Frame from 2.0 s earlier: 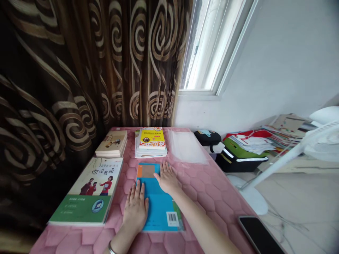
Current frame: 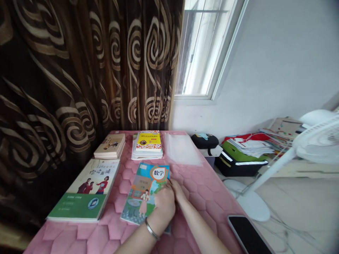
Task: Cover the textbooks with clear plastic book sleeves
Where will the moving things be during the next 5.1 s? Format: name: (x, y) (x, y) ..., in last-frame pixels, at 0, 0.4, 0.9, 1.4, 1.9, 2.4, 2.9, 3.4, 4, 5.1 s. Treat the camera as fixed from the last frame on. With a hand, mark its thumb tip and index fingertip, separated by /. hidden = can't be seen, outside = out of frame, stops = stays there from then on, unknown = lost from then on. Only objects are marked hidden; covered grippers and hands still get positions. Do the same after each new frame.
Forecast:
blue math textbook in clear sleeve: (149, 195) (150, 194) (156, 189) stops
left hand: (172, 199)/(169, 189) (135, 176)/(132, 174) (136, 179)/(135, 173) (156, 173)/(153, 165) (150, 170)/(146, 163) (149, 170)/(146, 162) (149, 198)/(148, 185) (145, 199)/(146, 185) (155, 172)/(154, 164) (160, 188)/(156, 176)
right hand: (166, 176)/(163, 179) (166, 177)/(164, 178) (169, 173)/(168, 174) (169, 174)/(169, 167) (170, 176)/(166, 169) (156, 170)/(160, 164) (158, 170)/(161, 164) (153, 202)/(153, 188) (161, 206)/(162, 190) (157, 170)/(160, 163)

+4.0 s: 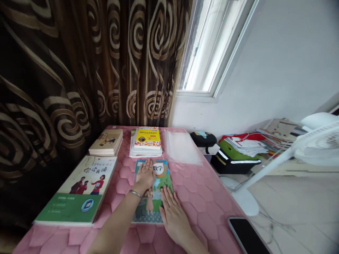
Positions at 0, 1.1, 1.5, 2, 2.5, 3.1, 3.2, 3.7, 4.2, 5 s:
left hand: (154, 171)/(152, 162) (159, 188)/(155, 175) (147, 210)/(148, 193) (144, 214)/(148, 195) (145, 222)/(154, 207) (132, 221)/(136, 216) (131, 221)/(135, 216) (134, 220)/(138, 217) (139, 219)/(143, 218) (145, 224)/(148, 219)
right hand: (160, 207)/(160, 191) (156, 169)/(158, 162) (154, 173)/(156, 165) (168, 208)/(163, 193) (153, 226)/(151, 211) (176, 223)/(171, 218) (179, 222)/(175, 218) (176, 224)/(172, 217) (164, 222)/(161, 217) (163, 226)/(162, 220)

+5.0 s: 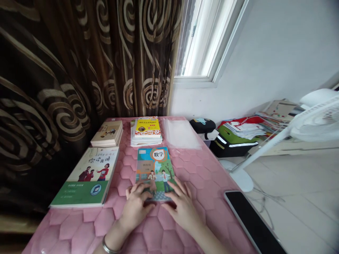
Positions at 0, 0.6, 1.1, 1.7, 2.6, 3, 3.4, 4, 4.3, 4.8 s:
blue math textbook in clear sleeve: (154, 172) (155, 173) (155, 173) (150, 182) (158, 166) stops
left hand: (149, 203)/(151, 198) (133, 201)/(136, 197) (135, 190)/(138, 186) (120, 182)/(123, 179) (139, 156)/(139, 151) (155, 186)/(158, 179) (154, 182)/(158, 179) (128, 184)/(134, 181) (131, 183)/(137, 181) (149, 181)/(153, 181)
right hand: (165, 203)/(164, 197) (181, 198)/(176, 195) (160, 161)/(157, 158) (164, 158)/(166, 156) (178, 162)/(177, 158) (177, 163)/(176, 160) (159, 182)/(158, 179) (185, 180)/(179, 176) (182, 180)/(178, 177) (164, 180)/(162, 177)

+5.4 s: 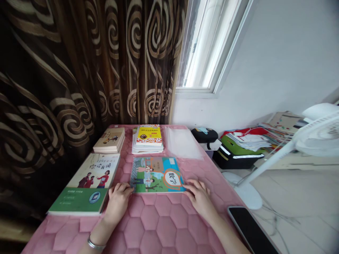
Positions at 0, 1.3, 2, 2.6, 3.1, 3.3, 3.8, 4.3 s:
left hand: (127, 192)/(134, 189) (141, 191)/(144, 190) (145, 192)/(148, 192) (131, 174)/(137, 174) (153, 204)/(156, 199) (152, 203)/(156, 198) (132, 204)/(139, 201) (149, 204)/(154, 201)
right hand: (186, 191)/(182, 187) (173, 177)/(168, 174) (162, 167)/(167, 170) (168, 173)/(169, 177) (162, 196)/(162, 197) (156, 206)/(157, 201) (177, 201)/(173, 199) (159, 206)/(160, 201)

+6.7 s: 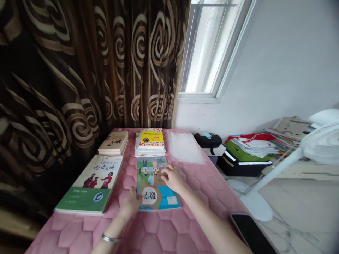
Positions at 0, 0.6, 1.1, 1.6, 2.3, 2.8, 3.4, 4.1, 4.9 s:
left hand: (136, 197)/(138, 193) (136, 170)/(142, 168) (139, 162)/(143, 160) (142, 164)/(145, 162) (147, 195)/(153, 193) (134, 195)/(137, 194) (127, 194)/(132, 195) (151, 195)/(155, 194) (127, 195)/(131, 197)
right hand: (164, 177)/(162, 174) (179, 175)/(180, 180) (178, 175)/(179, 178) (177, 175)/(179, 178) (159, 189)/(160, 189) (174, 193)/(173, 196) (184, 193)/(183, 197) (156, 196)/(157, 195) (183, 193)/(183, 197)

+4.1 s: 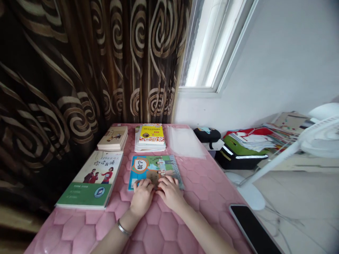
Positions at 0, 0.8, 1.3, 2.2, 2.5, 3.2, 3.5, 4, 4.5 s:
blue math textbook in clear sleeve: (154, 172) (154, 173) (154, 172) (157, 180) (155, 175) stops
left hand: (152, 189)/(155, 188) (128, 190)/(132, 192) (138, 191)/(141, 190) (143, 187)/(146, 187) (137, 171)/(140, 171) (159, 203)/(159, 193) (158, 199)/(159, 192) (157, 195)/(158, 193) (155, 191)/(157, 194)
right hand: (156, 190)/(158, 189) (183, 187)/(183, 190) (175, 182)/(177, 186) (164, 166)/(167, 168) (169, 171)/(171, 176) (168, 171)/(171, 175) (171, 175)/(170, 173) (174, 173)/(172, 171) (175, 173)/(172, 171)

